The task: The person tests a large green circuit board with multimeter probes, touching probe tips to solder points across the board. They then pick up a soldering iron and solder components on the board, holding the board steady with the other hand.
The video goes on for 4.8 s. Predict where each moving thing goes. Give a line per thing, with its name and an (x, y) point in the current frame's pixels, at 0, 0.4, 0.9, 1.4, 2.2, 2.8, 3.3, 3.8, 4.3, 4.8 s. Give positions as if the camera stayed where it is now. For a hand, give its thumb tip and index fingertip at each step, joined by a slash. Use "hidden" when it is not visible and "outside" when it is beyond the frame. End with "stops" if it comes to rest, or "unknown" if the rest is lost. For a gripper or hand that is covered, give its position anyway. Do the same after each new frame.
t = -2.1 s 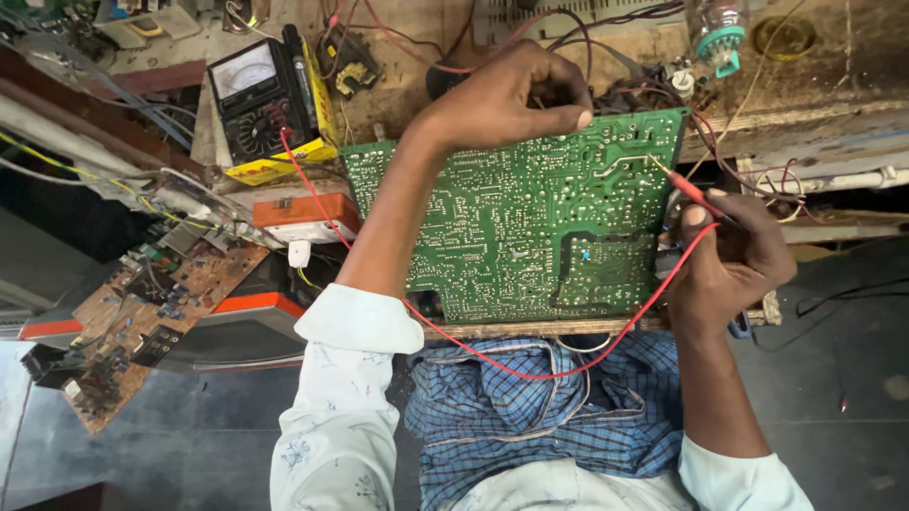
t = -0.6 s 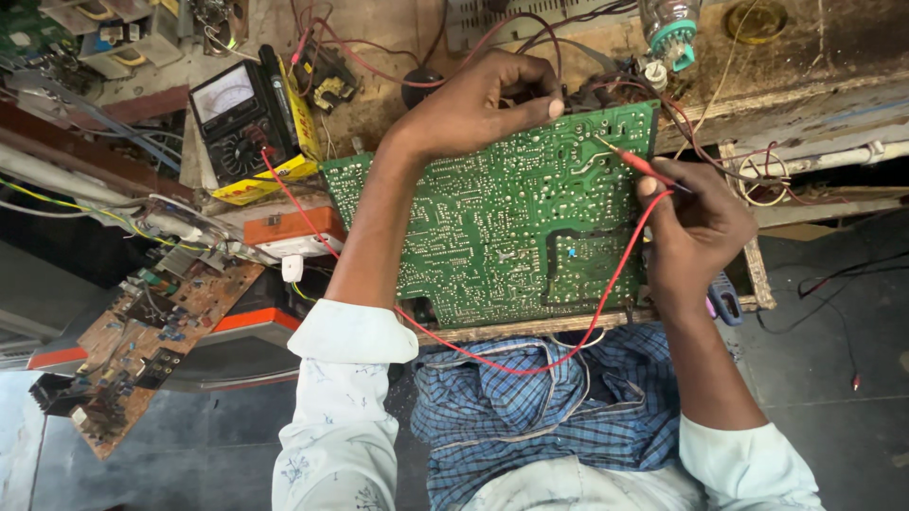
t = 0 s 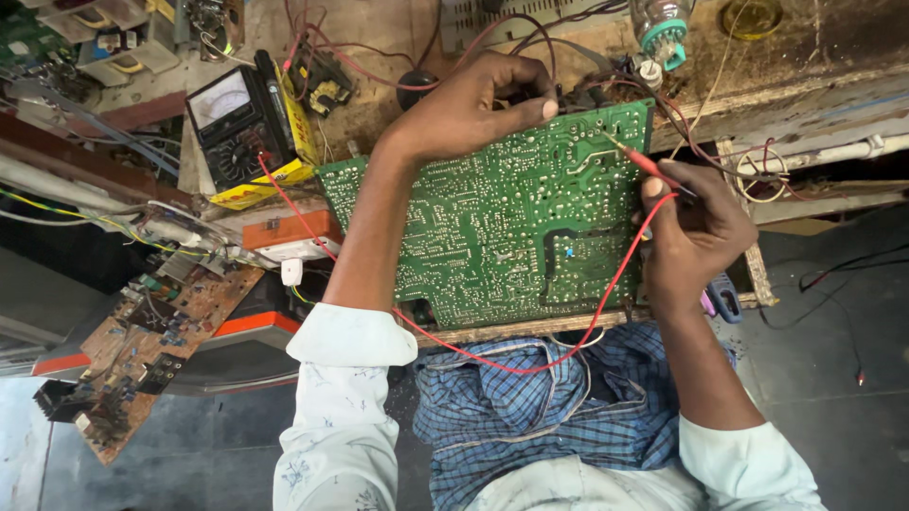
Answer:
red multimeter probe: (649, 168) (636, 173) (634, 169) (646, 169) (791, 34) (802, 25) (818, 11) (803, 3) (857, 15) (805, 138)
right hand: (653, 181)/(668, 165) (645, 190)/(653, 172) (635, 186)/(650, 167) (647, 180)/(664, 162) (783, 35)/(780, 28) (775, 29)/(780, 30) (783, 19)/(775, 41) (784, 15)/(781, 44) (823, 18)/(812, 27) (799, 133)/(801, 132)

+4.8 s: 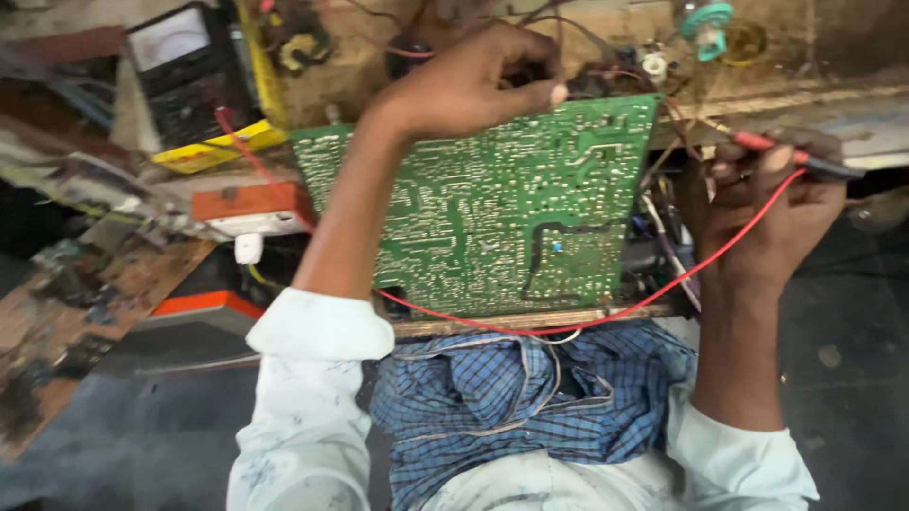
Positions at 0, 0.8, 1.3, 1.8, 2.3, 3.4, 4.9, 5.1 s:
red multimeter probe: (784, 152) (684, 145) (667, 153) (666, 133) (670, 148) (624, 164) (614, 174) (605, 186)
left hand: (560, 104)/(539, 97) (554, 105)/(557, 78) stops
right hand: (780, 146)/(779, 145) (673, 142)/(679, 134) (648, 153)/(660, 140) (646, 129)/(652, 124) (651, 144)/(664, 134) (621, 173)/(646, 175) (618, 177)/(630, 184) (608, 201)/(606, 196)

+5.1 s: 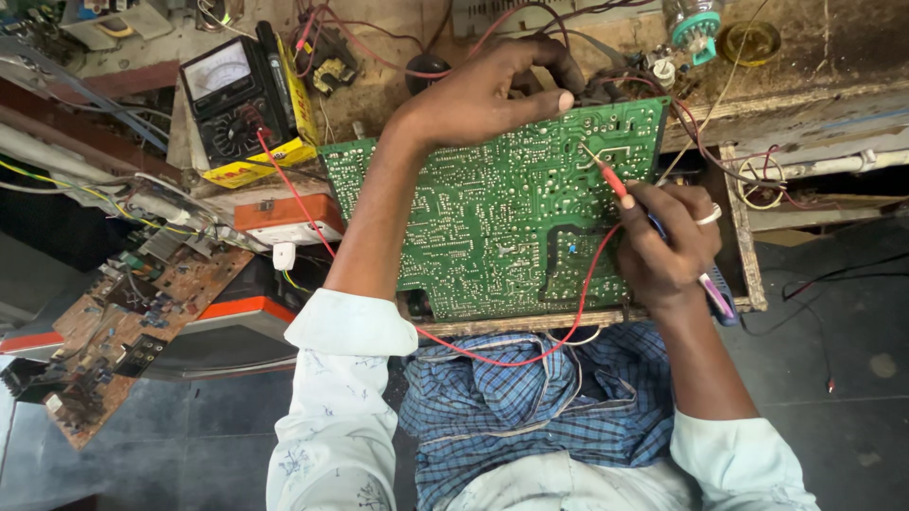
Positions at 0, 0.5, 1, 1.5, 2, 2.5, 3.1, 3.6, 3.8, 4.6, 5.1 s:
red multimeter probe: (621, 189) (629, 181) (640, 169) (671, 173) (800, 81) (815, 67) (817, 63) (726, 185) (662, 187) (651, 188) (660, 182)
left hand: (569, 108)/(574, 84) (571, 108)/(576, 84) (570, 109)/(573, 89) (570, 109)/(573, 84) (562, 107)/(564, 67) (571, 112)/(569, 94) (572, 106)/(571, 86) stops
right hand: (624, 204)/(622, 198) (634, 187)/(641, 186) (640, 175)/(660, 179) (672, 176)/(688, 187) (793, 83)/(788, 66) (797, 69)/(792, 62) (795, 69)/(792, 50) (709, 179)/(738, 176) (647, 192)/(659, 183) (636, 193)/(650, 179) (644, 188)/(658, 171)

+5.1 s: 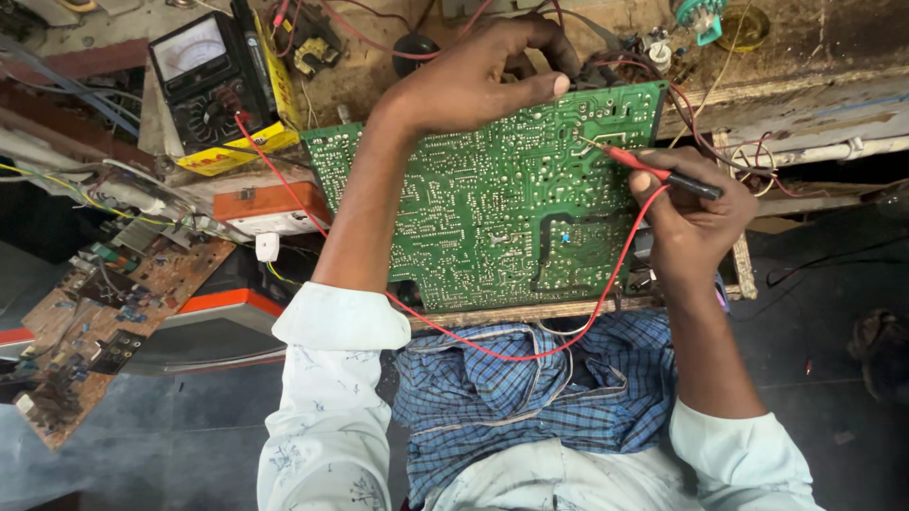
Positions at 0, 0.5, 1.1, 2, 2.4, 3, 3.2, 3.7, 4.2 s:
red multimeter probe: (653, 170) (662, 175) (668, 166) (663, 178) (804, 66) (813, 41) (816, 36) (829, 35) (728, 177)
left hand: (565, 90)/(566, 70) (567, 92)/(568, 70) (566, 91)/(567, 72) (554, 93)/(547, 38) (551, 97)/(548, 47) (564, 96)/(563, 72) (568, 92)/(564, 68) (561, 93)/(560, 72) (566, 91)/(565, 67)
right hand: (636, 176)/(651, 159) (641, 177)/(654, 167) (647, 171)/(659, 160) (649, 175)/(659, 167) (797, 64)/(796, 49) (795, 54)/(800, 38) (799, 48)/(804, 40) (808, 39)/(808, 43) (710, 167)/(723, 161)

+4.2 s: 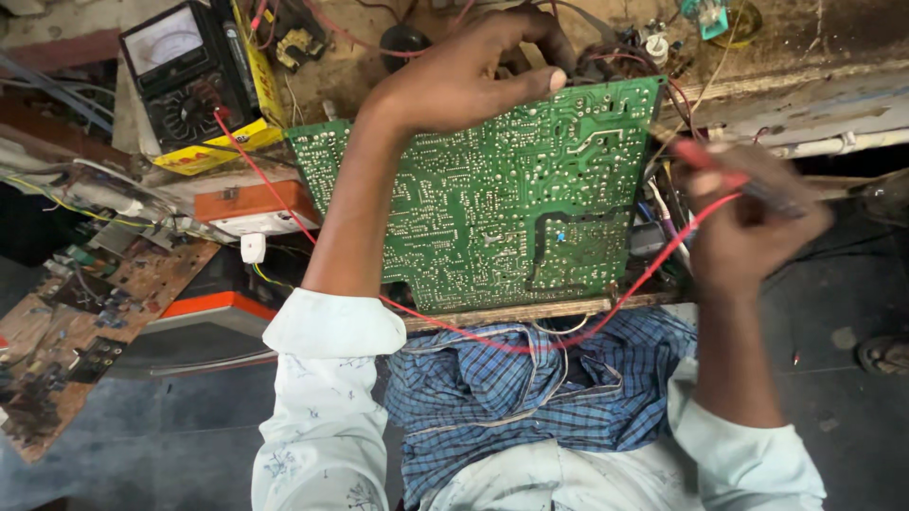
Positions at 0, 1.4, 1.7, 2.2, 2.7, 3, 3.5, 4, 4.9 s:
red multimeter probe: (724, 173) (658, 190) (660, 199) (654, 198) (651, 167) (657, 177) (658, 162) (661, 167) (664, 167)
left hand: (561, 85)/(559, 61) (557, 87)/(557, 61) (557, 88)/(557, 61) (557, 87)/(557, 67) (556, 88)/(553, 60) (558, 85)/(552, 37) (550, 92)/(550, 54) (552, 89)/(545, 38) (548, 88)/(545, 61)
right hand: (706, 163)/(718, 156) (630, 187)/(644, 174) (631, 191)/(641, 179) (631, 193)/(642, 183) (624, 166)/(640, 149) (626, 172)/(639, 154) (631, 159)/(645, 142) (626, 162)/(642, 145) (626, 162)/(639, 148)

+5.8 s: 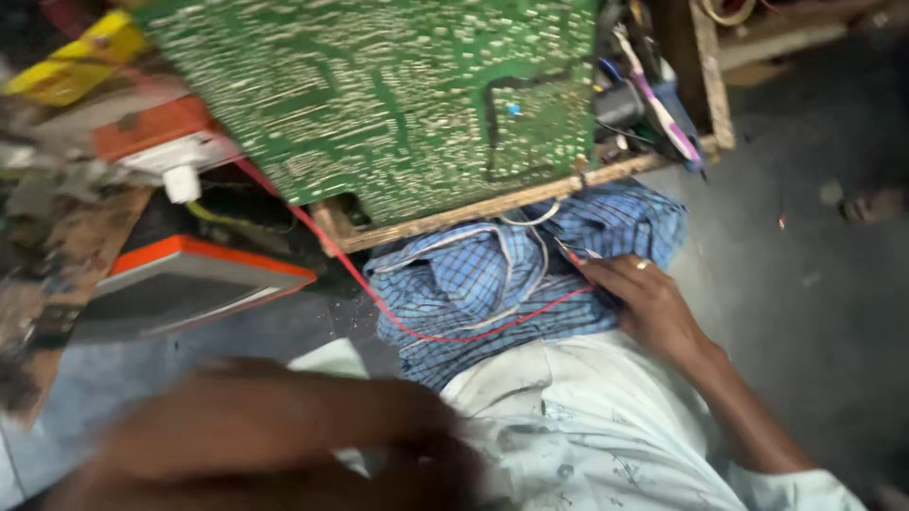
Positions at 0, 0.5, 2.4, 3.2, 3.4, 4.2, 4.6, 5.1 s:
soldering iron: hidden hidden hidden (824, 116) (907, 52) hidden hidden hidden
left hand: (444, 461)/(466, 399) outside (468, 282)/(459, 256) (570, 328)/(579, 307) (576, 319)/(585, 299) (575, 309)/(580, 289) stops
right hand: (626, 306)/(586, 262) (809, 157)/(816, 142) unknown

